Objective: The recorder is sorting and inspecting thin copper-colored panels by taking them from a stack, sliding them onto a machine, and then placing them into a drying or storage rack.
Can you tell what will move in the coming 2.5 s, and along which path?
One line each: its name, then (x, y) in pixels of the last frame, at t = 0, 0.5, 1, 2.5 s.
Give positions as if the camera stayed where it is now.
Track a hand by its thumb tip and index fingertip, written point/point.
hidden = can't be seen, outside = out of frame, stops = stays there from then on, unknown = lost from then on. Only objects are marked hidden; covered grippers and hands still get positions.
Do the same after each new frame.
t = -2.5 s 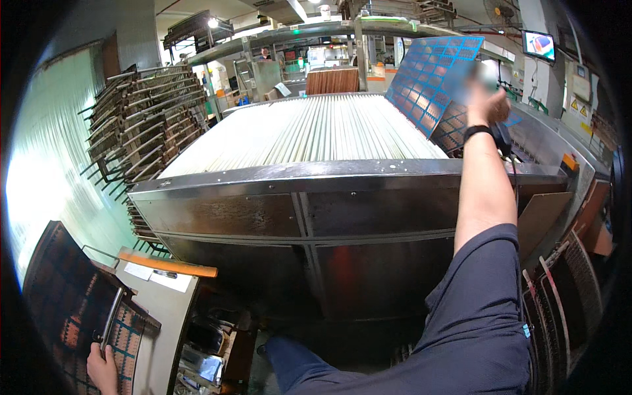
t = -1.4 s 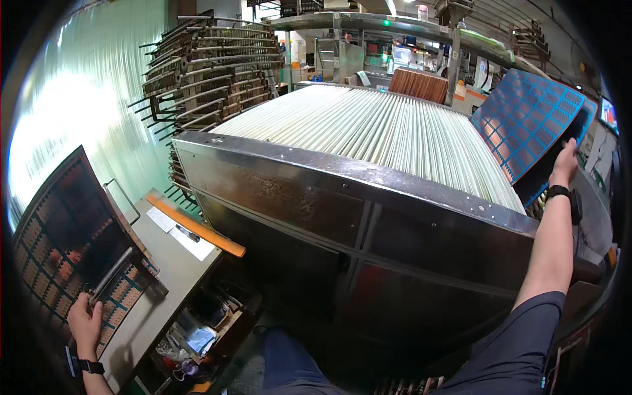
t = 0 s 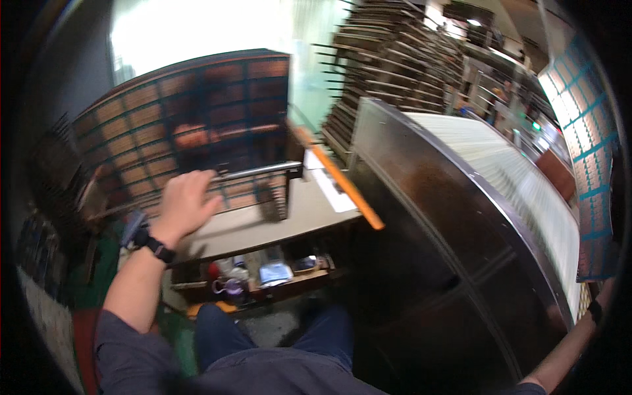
copper panels with blue grid: hidden hidden (158, 111) (172, 124)
left hand: (214, 201)/(207, 177) (63, 83)/(73, 68) (47, 114)/(58, 109) (58, 119)/(57, 113)

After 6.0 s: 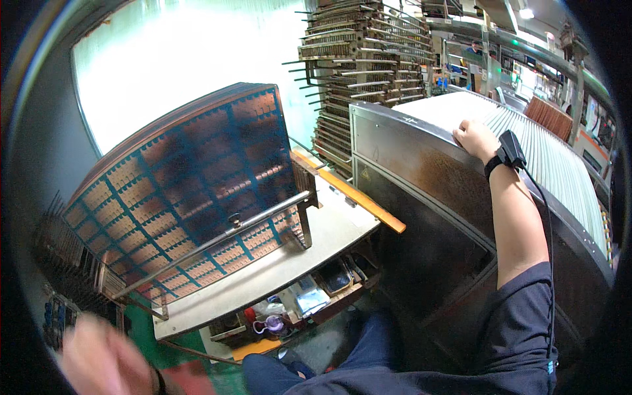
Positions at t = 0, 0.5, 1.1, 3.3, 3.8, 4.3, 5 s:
plastic bottle of iced tea: (293, 320) (293, 320) (293, 320) (278, 359) (290, 335) (268, 349) (282, 359)
white bottle cap: hidden hidden (276, 312) (270, 356) (284, 317) hidden hidden
left hand: (101, 331)/(104, 308) (203, 236)/(207, 237) (204, 245)/(198, 235) (292, 359)/(278, 349) (301, 363)/(259, 326) (295, 354)/(263, 327) (299, 375)/(280, 334)
right hand: (457, 132)/(463, 134) (461, 133)/(467, 137) (463, 123)/(468, 123) (391, 206)/(382, 196) (291, 360)/(284, 314) (263, 338)/(273, 326) (283, 352)/(294, 336)

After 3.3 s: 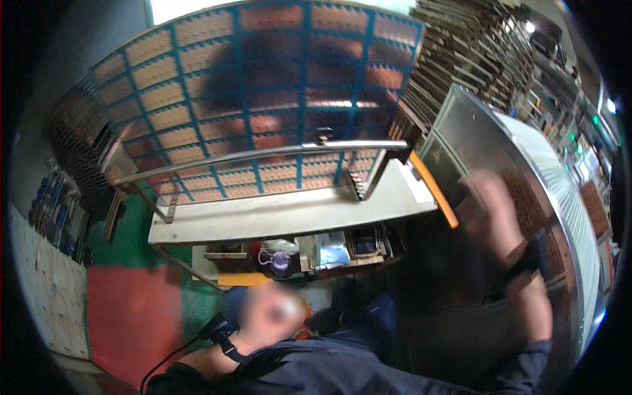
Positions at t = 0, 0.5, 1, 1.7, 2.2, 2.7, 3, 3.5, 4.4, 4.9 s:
plastic bottle of iced tea: (288, 311) (329, 289) (297, 298) (310, 314) (316, 332) (317, 335) (315, 330) (312, 329) (336, 342) (343, 343)
white bottle cap: (286, 309) (337, 273) hidden hidden hidden hidden hidden (336, 331) (369, 355) (408, 353)
left hand: (300, 315)/(291, 299) (321, 330)/(294, 272) (312, 314)/(293, 272) (310, 340)/(309, 287) (306, 353)/(321, 302) (307, 358)/(322, 307) (307, 353)/(319, 305) (308, 350)/(315, 300) (326, 362)/(346, 308) (328, 380)/(356, 321)
right hand: (479, 202)/(473, 187) (314, 324)/(328, 267) (301, 292)/(320, 280) (320, 317)/(339, 301) (330, 340)/(347, 324) (339, 348)/(344, 332) (340, 341)/(338, 321) (348, 336)/(333, 314) (394, 357)/(369, 354) (430, 348)/(404, 351)

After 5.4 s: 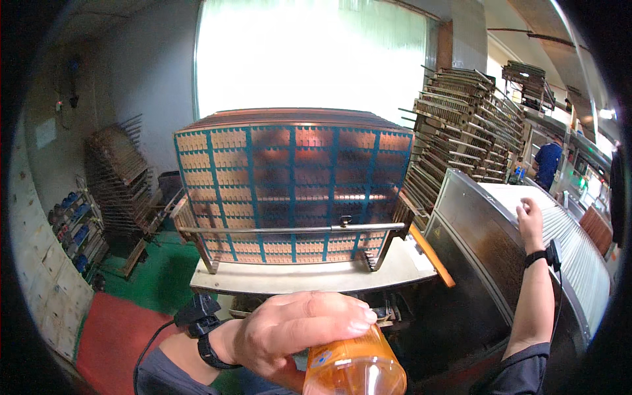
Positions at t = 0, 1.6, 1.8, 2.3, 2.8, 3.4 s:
plastic bottle of iced tea: (351, 363) (456, 325) (463, 317) (464, 309) (458, 303) (358, 342)
left hand: (345, 376)/(363, 324) (418, 369)/(500, 368) (420, 364)/(501, 370) (412, 353)/(514, 364) (415, 334)/(525, 354) (362, 353)/(368, 320)

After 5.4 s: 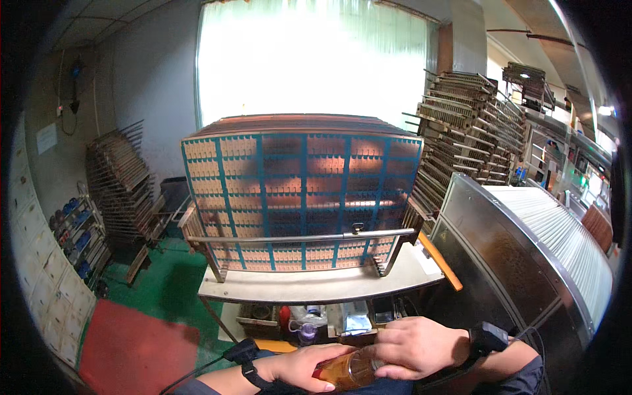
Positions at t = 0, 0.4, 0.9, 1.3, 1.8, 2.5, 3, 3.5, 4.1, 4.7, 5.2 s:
plastic bottle of iced tea: (348, 369) (345, 367) (348, 356) (341, 365) (340, 362) (319, 355) (316, 353) hidden hidden hidden hidden
left hand: (337, 380)/(354, 340) (336, 383)/(349, 347) (346, 375)/(345, 343) (345, 380)/(345, 350) (350, 368)/(344, 356) (324, 361)/(321, 352) (317, 354)/(317, 346) (319, 333)/(319, 327) (320, 329)/(317, 323) (322, 325)/(327, 321) (342, 305)/(355, 287)
right hand: (377, 372)/(367, 353) (367, 363)/(363, 351) (361, 344)/(366, 339) (348, 356)/(344, 341) (338, 358)/(332, 342) (505, 212)/(512, 202) (523, 220)/(528, 203) (524, 225)/(529, 205) (511, 227)/(521, 208) (506, 226)/(516, 213) (513, 221)/(519, 209)

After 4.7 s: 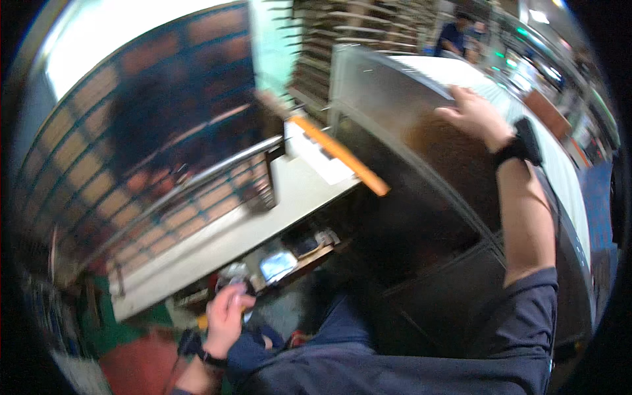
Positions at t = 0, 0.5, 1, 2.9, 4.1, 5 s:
left hand: (238, 297)/(242, 288) (215, 307)/(217, 277) (215, 334)/(201, 317) (145, 179)/(143, 182) (152, 200)/(145, 200) (155, 199)/(146, 204)

